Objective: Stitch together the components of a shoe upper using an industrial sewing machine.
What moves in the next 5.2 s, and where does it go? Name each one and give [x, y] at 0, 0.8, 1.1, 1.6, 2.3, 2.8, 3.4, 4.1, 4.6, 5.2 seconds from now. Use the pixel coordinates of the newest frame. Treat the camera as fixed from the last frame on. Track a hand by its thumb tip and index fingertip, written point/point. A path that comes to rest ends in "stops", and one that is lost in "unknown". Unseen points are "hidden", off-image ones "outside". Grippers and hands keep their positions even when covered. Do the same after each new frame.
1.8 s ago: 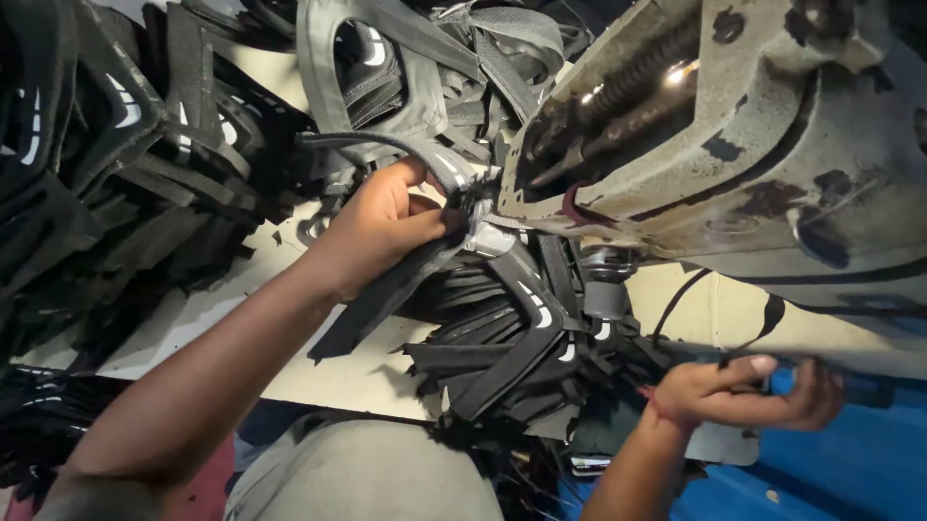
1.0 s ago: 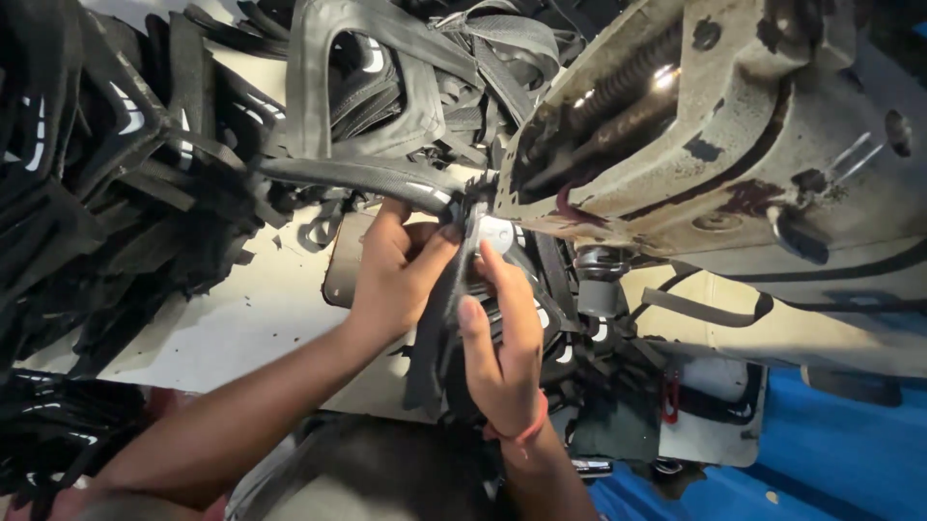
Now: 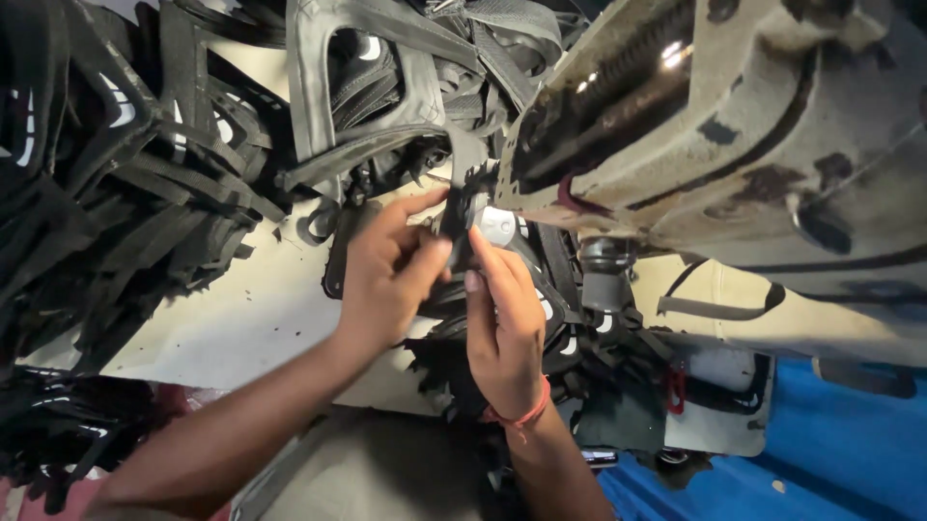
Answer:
black V-shaped upper piece with white dashes: [427, 139] [367, 176] stops
black V-shaped upper piece with white dashes: [546, 307] [475, 317] [441, 377] [423, 346] [457, 242] [436, 196] [450, 167] [444, 176] [431, 193] [447, 154]
left hand: [442, 246]/[444, 197] [483, 320]/[485, 270] [448, 269]/[447, 229] [435, 250]/[424, 199] [442, 252]/[450, 178] [449, 243]/[457, 206] [453, 203]/[460, 167] [444, 205]/[452, 167] [446, 234]/[441, 194] [436, 298]/[429, 292]
right hand: [475, 276]/[475, 229] [467, 346]/[479, 317] [476, 297]/[483, 255] [460, 281]/[471, 226] [466, 281]/[476, 230] [483, 266]/[481, 223] [788, 347]/[828, 337] [782, 348]/[793, 333] [454, 283]/[470, 226] [464, 279]/[470, 234]

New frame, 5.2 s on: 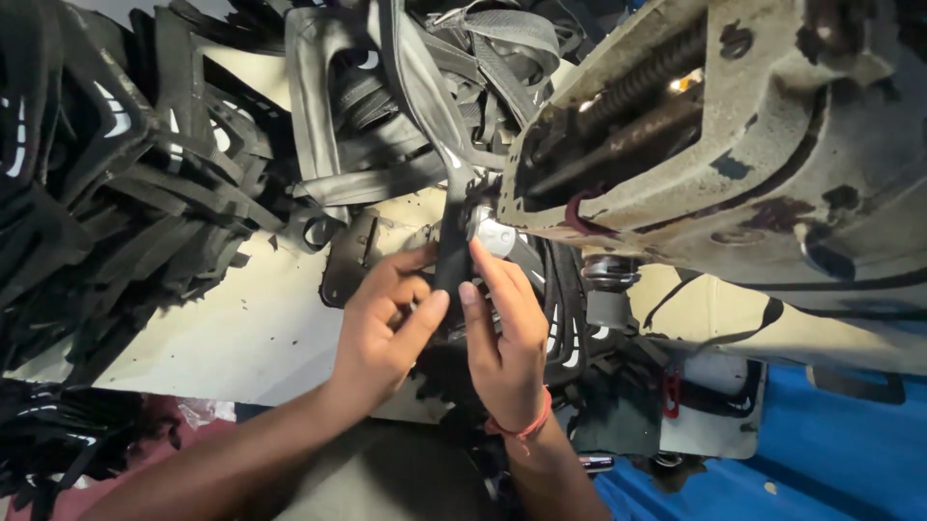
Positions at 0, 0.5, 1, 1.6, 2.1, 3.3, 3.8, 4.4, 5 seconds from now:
black V-shaped upper piece with white dashes: [456, 166] [455, 134] [450, 106] stops
black V-shaped upper piece with white dashes: [550, 340] [550, 340] [489, 321] [446, 376] [436, 320] [442, 207] [455, 178] [446, 191] [446, 185]
left hand: [439, 305]/[432, 300] [452, 221]/[456, 173] [488, 313]/[487, 279] [455, 256]/[454, 279] [430, 305]/[428, 264] [446, 233]/[435, 208] [456, 213]/[468, 171] [449, 237]/[457, 187] [438, 260]/[440, 222]
right hand: [467, 287]/[474, 243] [459, 317]/[477, 264] [489, 325]/[510, 299] [478, 284]/[481, 241] [467, 290]/[478, 236] [478, 283]/[490, 231] [769, 362]/[811, 361] [616, 357]/[635, 315] [465, 286]/[473, 238]

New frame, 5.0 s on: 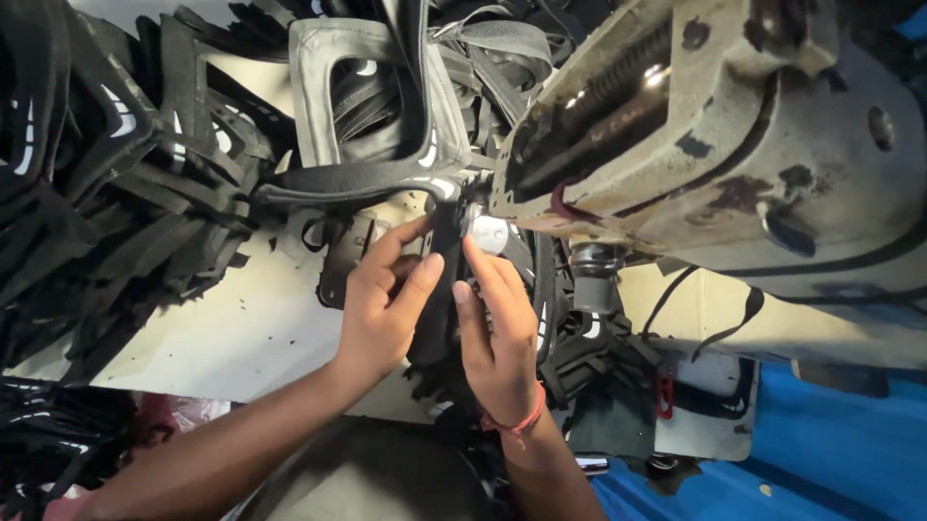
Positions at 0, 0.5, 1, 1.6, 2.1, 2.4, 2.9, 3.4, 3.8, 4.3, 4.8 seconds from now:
black V-shaped upper piece with white dashes: [439, 185] [415, 170] [425, 161] stops
black V-shaped upper piece with white dashes: [542, 330] [538, 335] [534, 341] [449, 355] [436, 326] [443, 286] [458, 182] [432, 207] [447, 178] [440, 178] [433, 206]
left hand: [434, 262]/[436, 224] [438, 258]/[435, 218] [453, 255]/[434, 231] [442, 260]/[441, 229] [428, 301]/[415, 298] [421, 308]/[421, 244] [434, 219]/[447, 183] [437, 240]/[424, 219] [441, 227]/[456, 180] [436, 236]/[437, 216] [441, 243]/[425, 209]
right hand: [461, 286]/[468, 239] [469, 297]/[473, 256] [527, 320]/[552, 291] [469, 296]/[477, 255] [460, 288]/[470, 237] [458, 296]/[469, 243] [474, 284]/[470, 249] [483, 297]/[481, 247] [773, 359]/[817, 350] [774, 360]/[798, 353] [455, 294]/[472, 241]

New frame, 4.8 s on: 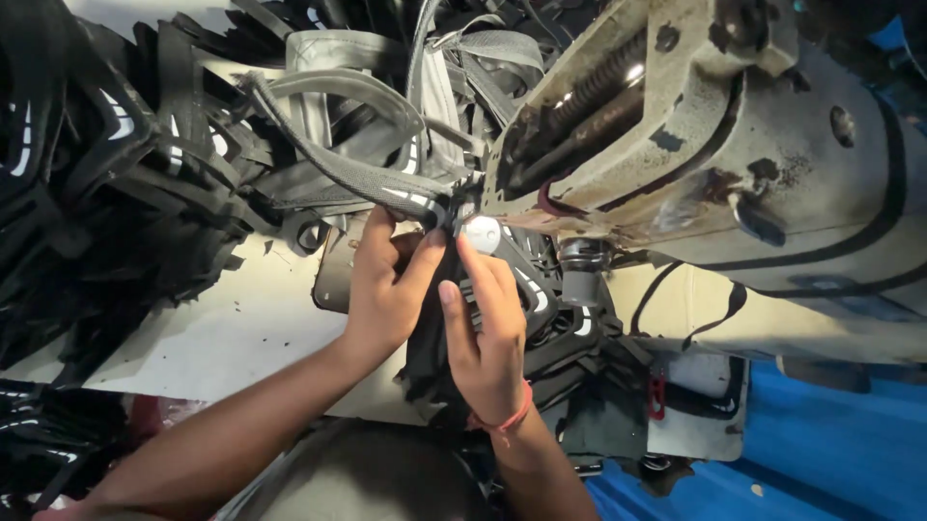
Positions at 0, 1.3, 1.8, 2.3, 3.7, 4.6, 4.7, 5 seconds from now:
black V-shaped upper piece with white dashes: [427, 203] [413, 160] stops
black V-shaped upper piece with white dashes: [536, 294] [514, 283] [448, 327] [436, 357] [407, 349] [432, 341] [436, 338] [435, 322]
left hand: [436, 239]/[419, 206] [447, 314]/[447, 299] [450, 301]/[442, 243] [438, 264]/[440, 248] [438, 214]/[436, 229] [438, 236]/[446, 203] [437, 242]/[439, 205] [417, 332]/[417, 285]
right hand: [449, 287]/[465, 234] [518, 274]/[525, 253] [463, 333]/[484, 291] [458, 284]/[466, 245] [449, 283]/[461, 239] [458, 278]/[464, 240] [457, 274]/[462, 234] [452, 286]/[461, 238]

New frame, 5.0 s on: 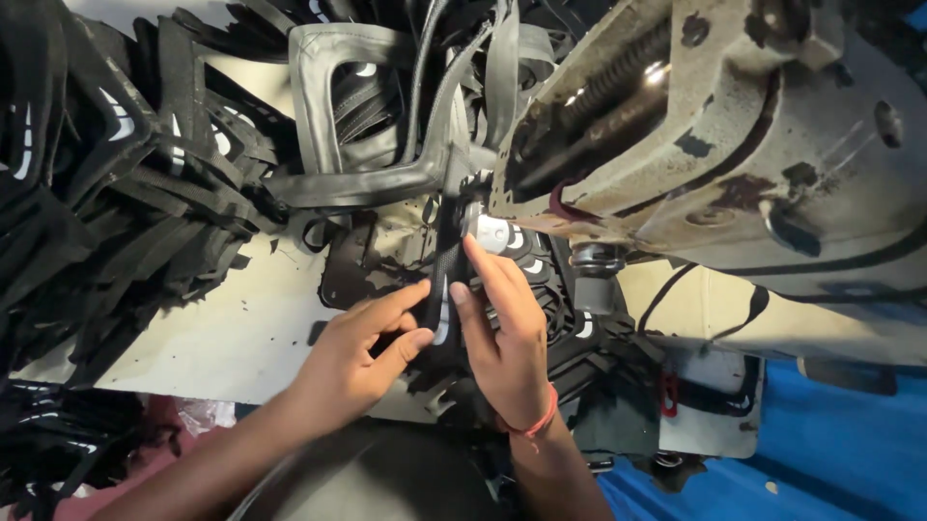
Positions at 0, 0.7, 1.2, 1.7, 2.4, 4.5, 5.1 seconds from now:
black V-shaped upper piece with white dashes: [440, 326] [457, 199] [423, 209] [441, 181] [439, 203] [423, 99] [412, 93]
dark sewing machine reverse lever: [847, 378] [847, 378] [847, 378] [828, 378] [845, 367] stops
left hand: [422, 335]/[422, 286] [434, 221]/[448, 181] [433, 241]/[416, 214] [446, 217]/[457, 190] [445, 238]/[453, 205] [401, 102]/[418, 85] [418, 122]/[424, 109]
right hand: [458, 289]/[468, 240] [475, 283]/[470, 240] [486, 284]/[475, 238] [740, 354]/[781, 351] [578, 354]/[578, 311] unknown

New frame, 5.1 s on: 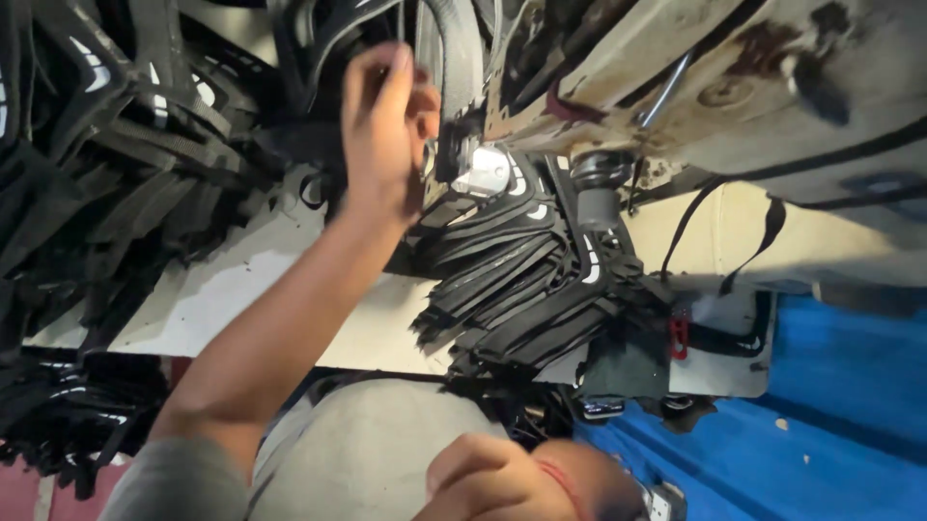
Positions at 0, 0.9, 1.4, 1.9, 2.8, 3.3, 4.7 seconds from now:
black V-shaped upper piece with white dashes: [380, 12] outside stops
black V-shaped upper piece with white dashes: [591, 263] [540, 297] [435, 307] [424, 292] [427, 250] [433, 179] [427, 109]
dark sewing machine reverse lever: [866, 300] [866, 300] [866, 300] [866, 300] [866, 300] [866, 300] [823, 289]
left hand: [398, 61]/[405, 48] [481, 353]/[486, 298] [428, 239]/[431, 190] [430, 197]/[434, 140] [417, 266]/[412, 207] [420, 204]/[431, 136] [424, 171]/[430, 143]

